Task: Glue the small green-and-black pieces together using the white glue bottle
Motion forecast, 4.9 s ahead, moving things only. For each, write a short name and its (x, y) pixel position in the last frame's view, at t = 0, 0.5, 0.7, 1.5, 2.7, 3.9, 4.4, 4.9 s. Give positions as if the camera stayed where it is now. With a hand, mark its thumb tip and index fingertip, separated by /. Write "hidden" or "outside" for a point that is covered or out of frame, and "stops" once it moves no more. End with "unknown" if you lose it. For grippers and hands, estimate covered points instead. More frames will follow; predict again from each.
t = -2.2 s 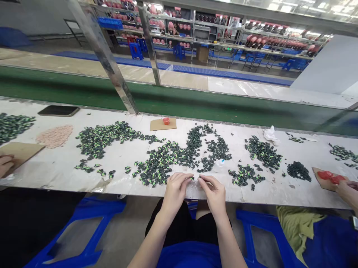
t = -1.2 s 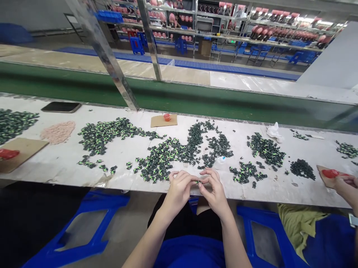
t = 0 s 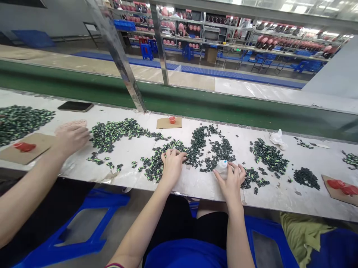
white glue bottle with blue nozzle: (222, 168) (219, 175) (223, 180) (214, 179) (215, 179) (196, 172) stops
small green-and-black piece: hidden hidden (197, 182) (196, 183) (196, 183) (184, 183) (192, 180) (197, 183)
left hand: (184, 157)/(188, 157) (192, 175)/(193, 179) (195, 184)/(195, 185) (194, 184)/(195, 181) (194, 184)/(194, 182) (180, 184)/(183, 183) (187, 182)/(192, 182) (191, 183)/(196, 183)
right hand: (214, 169)/(221, 164) (214, 178)/(219, 178) (220, 178)/(220, 179) (212, 174)/(215, 184) (213, 173)/(217, 184) (227, 164)/(228, 162) (230, 163)/(228, 164) (200, 184)/(198, 183)

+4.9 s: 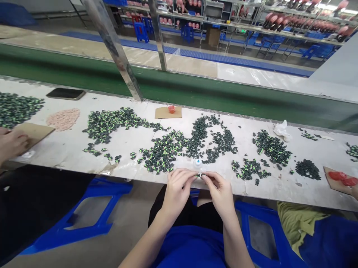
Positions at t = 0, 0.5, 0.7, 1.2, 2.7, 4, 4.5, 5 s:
white glue bottle with blue nozzle: (198, 165) (198, 165) (198, 165) (198, 165) (215, 175) (222, 176) stops
small green-and-black piece: (199, 175) (198, 178) (200, 182) (199, 185) hidden hidden hidden hidden
left hand: (193, 175)/(198, 175) (192, 177)/(199, 178) (193, 179)/(200, 182) (193, 181)/(201, 185) (188, 161)/(190, 162) (197, 175)/(197, 176) stops
right hand: (203, 176)/(200, 175) (201, 179)/(196, 180) (202, 184)/(198, 185) (201, 187)/(203, 191) (209, 178)/(215, 177) (221, 172)/(224, 181) stops

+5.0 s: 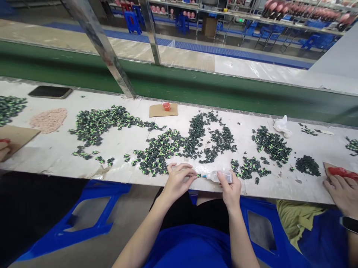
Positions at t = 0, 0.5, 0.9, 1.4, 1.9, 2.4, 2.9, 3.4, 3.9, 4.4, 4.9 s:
white glue bottle with blue nozzle: (220, 177) (228, 176) (228, 164) stops
small green-and-black piece: (199, 176) (199, 175) (199, 175) (199, 175) (198, 175) (202, 173) (202, 174) (204, 178) (205, 180) (204, 182) hidden
left hand: (195, 175)/(195, 177) (195, 175)/(195, 176) (192, 173)/(193, 172) (185, 156)/(187, 158) (195, 172)/(200, 169) (196, 172)/(200, 174) (195, 173)/(201, 175) (197, 174)/(204, 176) (196, 175)/(203, 179) (199, 181)/(204, 181) (188, 174)/(189, 171)
right hand: (219, 172)/(223, 181) (227, 171)/(229, 179) (223, 165)/(235, 163) (226, 173)/(234, 172) (205, 171)/(202, 172) (206, 174)/(202, 173) (205, 176)/(201, 176) (206, 180)/(198, 176) (205, 181)/(199, 181) (204, 184)/(200, 185) (235, 168)/(245, 160)

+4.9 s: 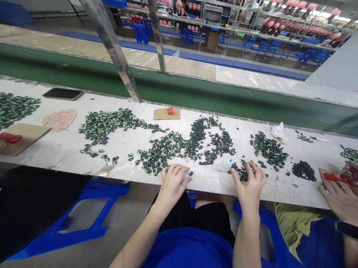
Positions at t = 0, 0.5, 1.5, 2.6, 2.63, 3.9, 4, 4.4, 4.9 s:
white glue bottle with blue nozzle: (227, 165) (224, 169) (214, 174) (212, 174) (212, 174) (206, 170) (200, 170) (195, 165) (195, 165)
small green-and-black piece: (191, 173) (193, 172) (194, 171) (194, 172) (194, 171) (190, 171) (181, 169) (174, 171) (178, 177)
left hand: (188, 175)/(189, 171) (192, 173)/(193, 173) (192, 173)/(193, 173) (191, 173)/(193, 173) (191, 173)/(193, 173) (187, 173)/(190, 172) (180, 171)/(182, 169) (173, 173)/(171, 172) (176, 180)/(176, 178)
right hand: (232, 170)/(242, 162) (215, 169)/(223, 171) (215, 171)/(219, 184) (213, 171)/(214, 182) (213, 171)/(214, 182) (197, 174)/(204, 163) (191, 172)/(197, 159) (196, 169)/(206, 156) (209, 162)/(207, 163)

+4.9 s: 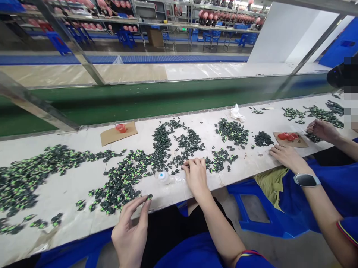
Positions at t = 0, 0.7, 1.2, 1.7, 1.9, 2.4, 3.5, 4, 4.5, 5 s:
small green-and-black piece: (149, 197) (170, 191) (178, 181) (180, 182) (181, 183) (185, 188) (183, 199) (190, 198) (205, 183) hidden
tiny black piece: hidden (188, 161) (182, 177) (182, 180) (182, 182) (186, 188) hidden hidden hidden hidden
left hand: (146, 202)/(147, 199) (167, 195)/(169, 191) (176, 185)/(180, 179) (178, 186)/(180, 182) (179, 187)/(181, 183) (183, 192)/(187, 187) (178, 197)/(182, 197) (183, 198)/(190, 199) (197, 192)/(204, 182) (203, 185)/(209, 177)
right hand: (183, 164)/(181, 166) (188, 165)/(187, 163) (184, 178)/(182, 179) (184, 183)/(182, 184) (185, 184)/(184, 187) (188, 189)/(186, 189) (186, 199)/(185, 200) (190, 203)/(196, 203) (208, 184)/(208, 182) (223, 153)/(219, 152)

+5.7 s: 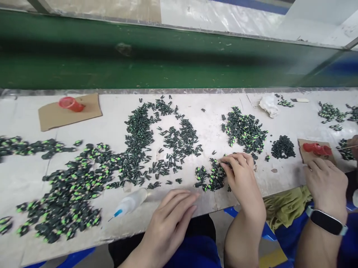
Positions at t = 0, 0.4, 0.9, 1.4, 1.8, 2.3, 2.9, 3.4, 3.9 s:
white glue bottle with blue nozzle: (132, 202) (132, 202) (132, 202) (132, 202) (132, 202) (132, 202) (135, 196) (157, 203) (183, 201)
small green-and-black piece: hidden hidden (191, 202) (182, 257) outside hidden hidden hidden hidden
left hand: (191, 206)/(202, 198) (188, 215)/(196, 210) (180, 212)/(182, 198) (167, 264)/outside outside (157, 263)/(166, 254) (118, 163)/(128, 157) (126, 180)/(134, 178) (147, 205)/(155, 203)
right hand: (224, 163)/(219, 165) (221, 161)/(219, 163) (197, 206)/(199, 195) (192, 255)/(189, 241) outside (215, 199)/(216, 188) (136, 201)/(147, 177) (154, 208)/(164, 194) (183, 194)/(186, 193)

